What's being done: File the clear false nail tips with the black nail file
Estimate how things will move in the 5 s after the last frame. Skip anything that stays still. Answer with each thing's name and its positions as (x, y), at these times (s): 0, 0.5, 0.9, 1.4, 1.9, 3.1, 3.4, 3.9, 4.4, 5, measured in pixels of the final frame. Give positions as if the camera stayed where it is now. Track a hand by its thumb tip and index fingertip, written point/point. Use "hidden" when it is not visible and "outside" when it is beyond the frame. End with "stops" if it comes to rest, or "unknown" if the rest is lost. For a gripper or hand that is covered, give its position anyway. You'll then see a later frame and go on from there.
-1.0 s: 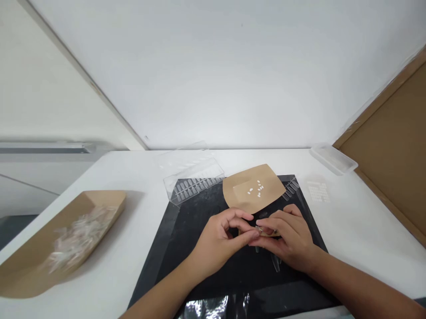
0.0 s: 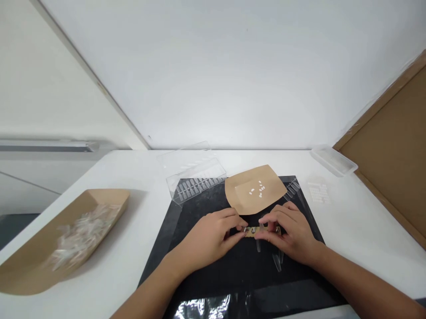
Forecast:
left hand: (242, 231)/(247, 232) (246, 233)/(252, 236) (249, 235)/(246, 239) (248, 236)/(246, 240) (249, 239)/(248, 242) (247, 236)/(247, 239) (246, 235)/(246, 242) stops
right hand: (256, 235)/(262, 224) (255, 237)/(260, 224) (242, 237)/(250, 227) (240, 240)/(248, 229) (243, 238)/(247, 229) (248, 236)/(253, 237) (249, 235)/(254, 239) stops

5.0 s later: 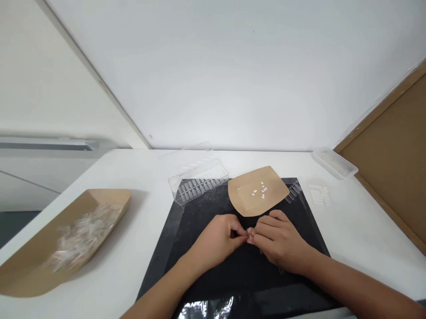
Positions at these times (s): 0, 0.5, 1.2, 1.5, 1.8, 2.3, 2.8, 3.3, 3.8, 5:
black nail file: hidden hidden hidden hidden hidden hidden hidden hidden (206, 250) (249, 164)
left hand: (248, 237)/(246, 246) (250, 238)/(248, 241) (249, 240)/(246, 237) (252, 248)/(249, 234) (252, 240)/(251, 235) (248, 246)/(251, 227) (243, 215)/(236, 210) (224, 211)/(221, 217) (177, 283)/(164, 269) (249, 182)/(245, 171)
right hand: (252, 236)/(258, 244) (262, 247)/(264, 244) (261, 250)/(267, 249) (261, 255)/(264, 248) (262, 253)/(264, 249) (264, 253)/(266, 247) (267, 256)/(274, 254) (273, 257)/(264, 252) (271, 258)/(268, 258) (282, 216)/(274, 212)

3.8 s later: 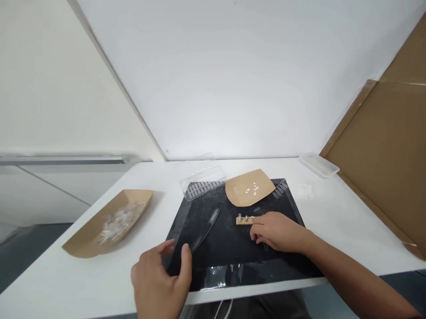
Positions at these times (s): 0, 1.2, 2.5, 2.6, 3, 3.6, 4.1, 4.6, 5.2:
black nail file: (206, 230) (236, 163) (243, 181) (244, 180) (247, 182) (247, 185) (248, 185) (248, 180) (250, 187)
clear false nail tip: (257, 209) (257, 209) (250, 183) (251, 184) (252, 182) (253, 183) (255, 183) (252, 188) (252, 196)
left hand: (184, 250)/(175, 241) (236, 176)/(235, 169) (241, 187)/(248, 192) (241, 188)/(247, 195) (244, 191)/(248, 199) (245, 192)/(248, 201) (244, 192)/(249, 196) (243, 192)/(247, 193) (246, 194)/(248, 194)
right hand: (257, 239)/(255, 240) (263, 201)/(257, 200) (250, 178)/(250, 181) (250, 178)/(252, 181) (250, 179)/(255, 184) (253, 183)/(251, 186) (257, 182)/(255, 185) (251, 186)/(255, 190) (250, 192)/(252, 195)

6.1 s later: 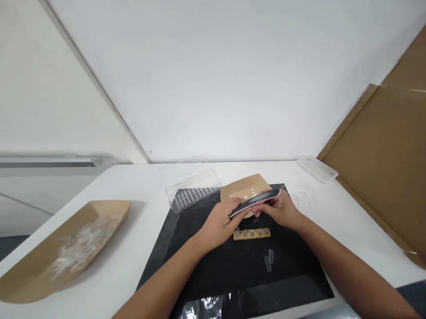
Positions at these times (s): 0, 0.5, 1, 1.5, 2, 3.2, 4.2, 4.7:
black nail file: (251, 202) (246, 195) (251, 196) (249, 196) (249, 195) (250, 195) (247, 192) (247, 192)
clear false nail tip: (254, 207) (252, 200) (259, 189) (255, 188) (253, 193) (258, 187) (251, 188) (252, 188)
left hand: (249, 208)/(251, 211) (245, 203)/(246, 202) (247, 204)/(248, 213) (245, 206)/(244, 214) (243, 207)/(243, 213) stops
right hand: (253, 209)/(251, 209) (253, 200)/(253, 205) (263, 188)/(265, 195) (259, 186)/(260, 196) (254, 189)/(259, 199) (261, 185)/(265, 193) (252, 188)/(258, 198) (253, 188)/(258, 197)

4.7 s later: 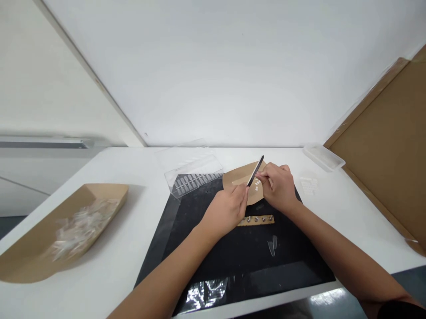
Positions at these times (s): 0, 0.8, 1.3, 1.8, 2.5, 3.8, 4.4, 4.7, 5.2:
left hand: (247, 192)/(244, 201) (246, 193)/(244, 203) (246, 191)/(245, 200) (247, 191)/(246, 199) (246, 191)/(246, 197) (244, 186)/(241, 182) (249, 188)/(255, 185) (248, 189)/(254, 189) (247, 189)/(253, 188)

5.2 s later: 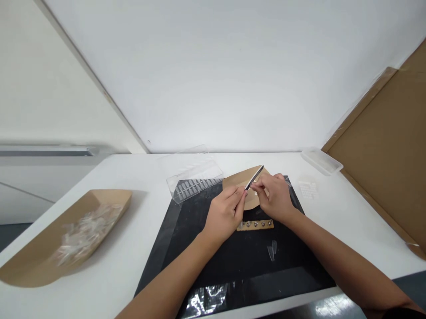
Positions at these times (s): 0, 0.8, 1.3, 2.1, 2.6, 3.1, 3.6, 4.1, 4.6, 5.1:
black nail file: (250, 184) (251, 183) (252, 181) (251, 182) (248, 181) (250, 180) (242, 177) (203, 218) (197, 264) hidden
clear false nail tip: (252, 184) (252, 185) (254, 181) (256, 177) (253, 179) (254, 178) (255, 183) (260, 191) (252, 201) (250, 205)
left hand: (247, 192)/(252, 191) (246, 192)/(252, 192) (247, 193)/(253, 191) (246, 192)/(252, 190) (244, 191)/(252, 190) (244, 190)/(251, 189) (238, 186)/(242, 186) (200, 224)/(202, 226) (241, 200)/(244, 204) (249, 207)/(250, 205)
right hand: (255, 180)/(259, 188) (254, 182)/(258, 191) (255, 180)/(260, 190) (256, 179)/(260, 189) (255, 179)/(258, 189) (255, 180)/(257, 188) (256, 182)/(260, 189) (262, 191)/(271, 197) (257, 203)/(265, 212) (255, 210)/(266, 218)

